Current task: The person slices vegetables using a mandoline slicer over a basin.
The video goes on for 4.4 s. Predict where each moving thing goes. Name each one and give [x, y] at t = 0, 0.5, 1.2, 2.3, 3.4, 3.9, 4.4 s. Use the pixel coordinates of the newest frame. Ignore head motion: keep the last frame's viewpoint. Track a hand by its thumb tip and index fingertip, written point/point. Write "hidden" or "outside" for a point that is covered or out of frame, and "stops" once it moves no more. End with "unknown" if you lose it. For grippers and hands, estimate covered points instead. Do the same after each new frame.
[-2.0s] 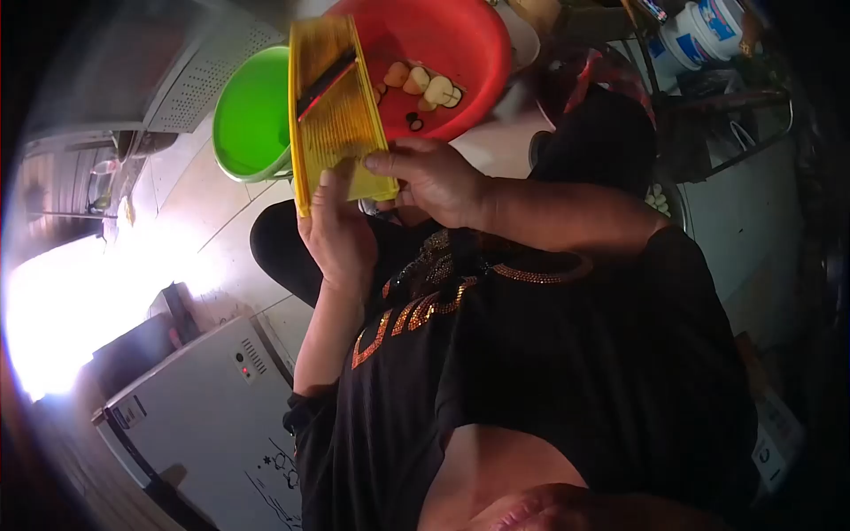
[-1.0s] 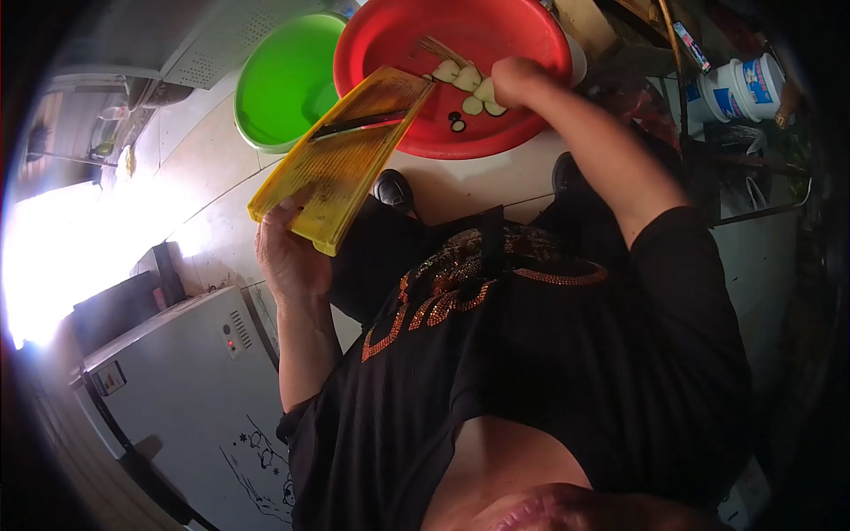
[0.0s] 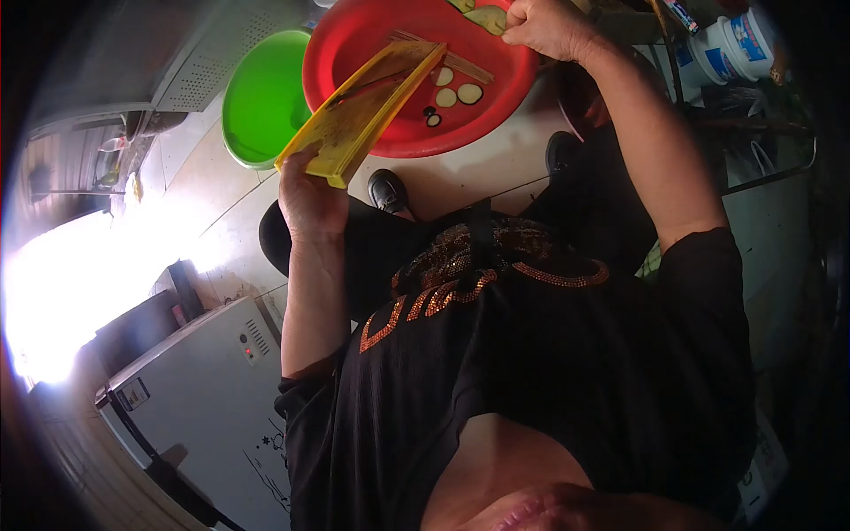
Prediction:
yellow mandoline slicer: [361, 112] [341, 127] [376, 130] [378, 124] [389, 112] [400, 111] [382, 112]
skewer of eggplant slices: [475, 12] [453, 15] [449, 19] outside [682, 226] [682, 226] hidden
dark purple eggplant: hidden hidden hidden hidden [600, 105] [613, 115] [658, 129]
left hand: [309, 148]/[306, 129] [294, 170]/[293, 149] [313, 174]/[317, 155] [291, 167]/[319, 147] [339, 160]/[330, 154] [369, 176]/[351, 151] [298, 149]/[316, 139]
right hand: [515, 40]/[519, 33] [506, 43]/[509, 37] [510, 36]/[516, 35] [612, 17]/[615, 20] [610, 124]/[613, 117] [587, 96]/[590, 92] [687, 159]/[671, 147]

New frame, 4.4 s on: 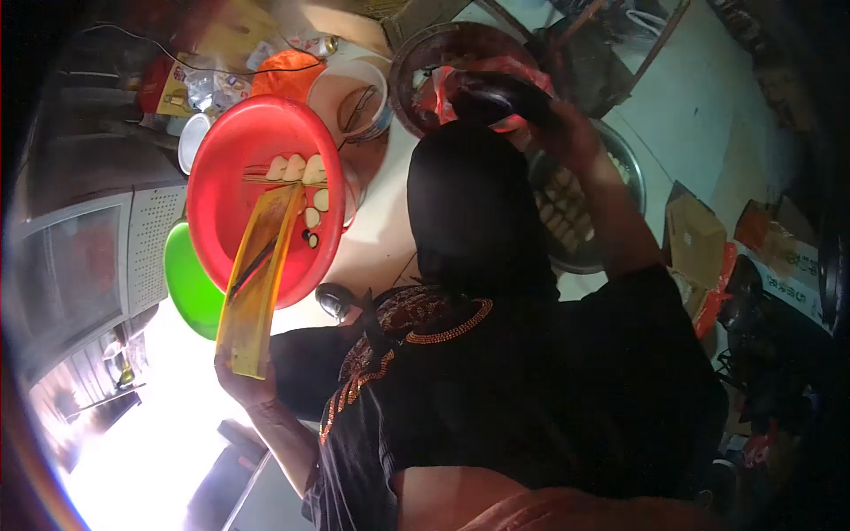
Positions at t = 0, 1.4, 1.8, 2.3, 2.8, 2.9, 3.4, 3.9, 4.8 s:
yellow mandoline slicer: [258, 276] [224, 360] [226, 365] [223, 369] [226, 368] [225, 368] [228, 367] stops
dark purple eggplant: [502, 97] [213, 264] [205, 293] [219, 264] [219, 271] [206, 309] [223, 250] [213, 289] [222, 269]
left hand: [220, 345]/[229, 327] [207, 369]/[209, 341] [207, 372]/[210, 345] [200, 373]/[206, 347] [205, 374]/[211, 345] stops
right hand: [549, 103]/[530, 101] [219, 284]/[216, 258] [221, 316]/[211, 288] [233, 284]/[219, 259] [231, 292]/[222, 270] [214, 325]/[204, 300] [234, 272]/[229, 249] [231, 313]/[216, 289] [236, 292]/[226, 271]

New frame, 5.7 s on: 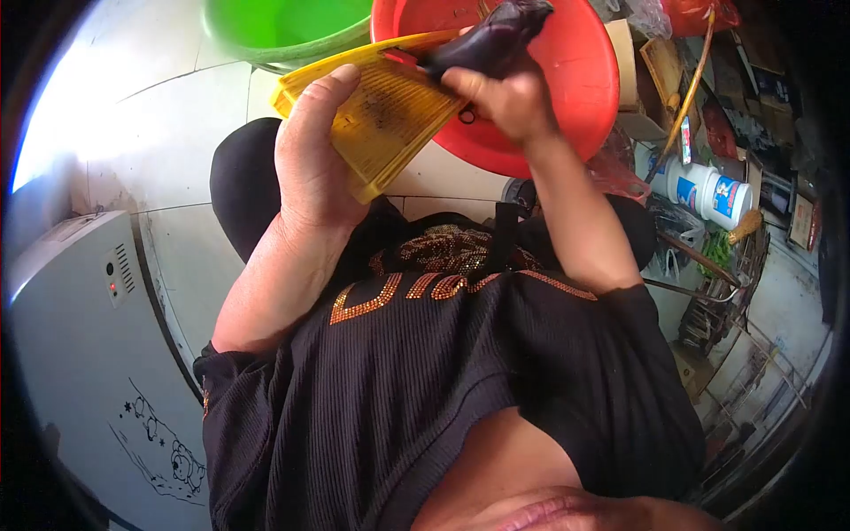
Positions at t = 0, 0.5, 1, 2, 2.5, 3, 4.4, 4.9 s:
dark purple eggplant: [487, 44] [494, 38] [496, 40] [473, 70] [478, 55] [494, 45] [482, 51] [475, 60]
right hand: [453, 79]/[464, 52] [460, 64]/[466, 53] [469, 57]/[475, 44] [444, 105]/[461, 58] [456, 80]/[463, 44] [471, 60]/[477, 46] [468, 60]/[471, 58] [456, 77]/[464, 59]

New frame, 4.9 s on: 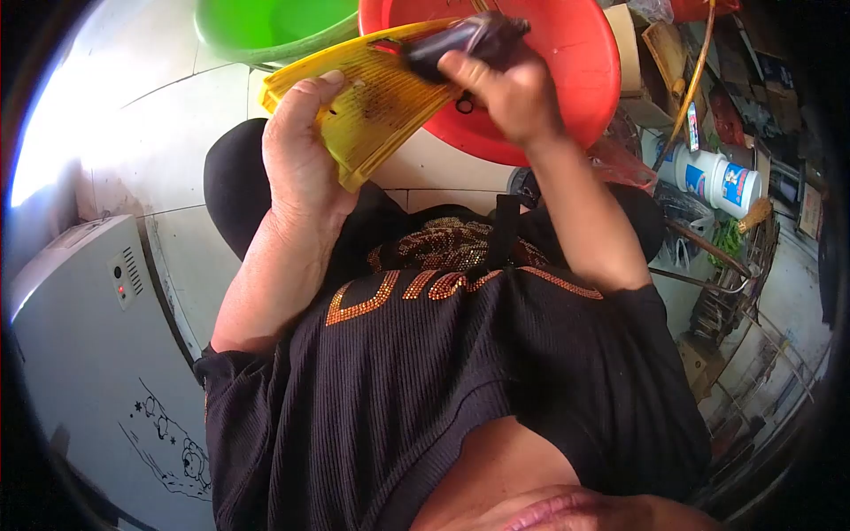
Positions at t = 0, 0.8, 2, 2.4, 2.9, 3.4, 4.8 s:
dark purple eggplant: [464, 46] [464, 48] [447, 62] [442, 65] [480, 37] [433, 77] [458, 47]
right hand: [444, 65]/[453, 47] [429, 85]/[443, 52] [423, 85]/[435, 43] [413, 98]/[427, 59] [473, 43]/[475, 31] [439, 91]/[451, 50] [451, 60]/[455, 46]

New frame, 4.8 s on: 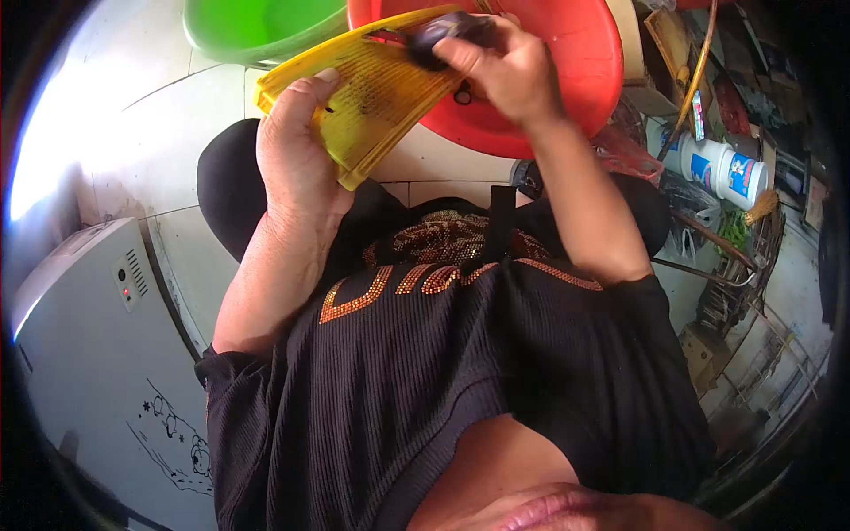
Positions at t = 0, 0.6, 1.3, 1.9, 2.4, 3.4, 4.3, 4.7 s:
dark purple eggplant: [449, 37] [465, 28] [476, 31] [476, 28] [459, 30] [438, 43] [416, 69] [418, 68]
right hand: [442, 51]/[447, 36] [450, 36]/[460, 31] [462, 34]/[466, 29] [461, 33]/[473, 22] [479, 16]/[472, 23] [450, 39]/[454, 33] [434, 60]/[437, 48] [432, 70]/[430, 46]

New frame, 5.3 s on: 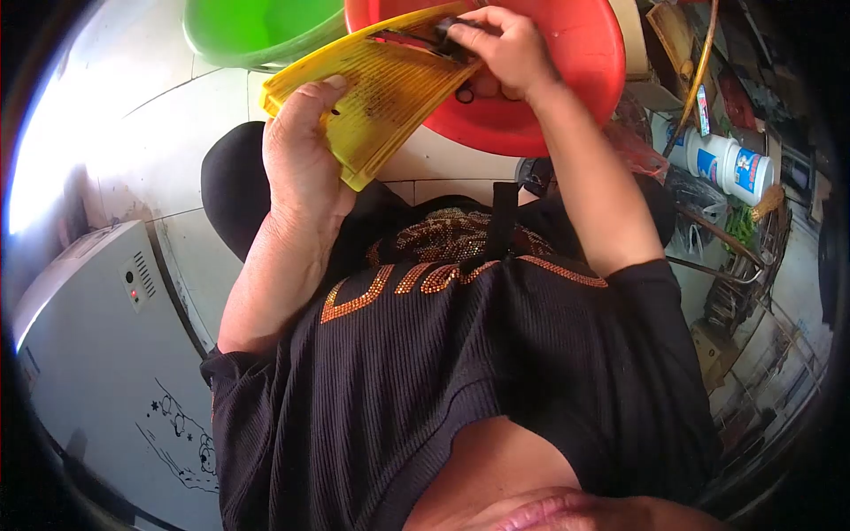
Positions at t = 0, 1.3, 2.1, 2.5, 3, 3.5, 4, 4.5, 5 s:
yellow mandoline slicer: [371, 88] [391, 62] [382, 68] [395, 62] [413, 15] [413, 11] [420, 11] [396, 8] [375, 4]
dark purple eggplant: [454, 36] [474, 26] [455, 29] [509, 16] [687, 112] hidden hidden hidden hidden
left hand: [334, 80]/[344, 63] [337, 9]/[361, 13] [332, 16]/[369, 15] [297, 25]/[326, 13] outside outside outside outside outside
right hand: [455, 30]/[461, 27] [472, 19]/[474, 14] [448, 25]/[450, 16] [517, 7]/[508, 10] [702, 100]/[696, 95] [650, 234]/[644, 230] [592, 245]/[589, 246] [612, 166]/[611, 161] [591, 152]/[583, 155]

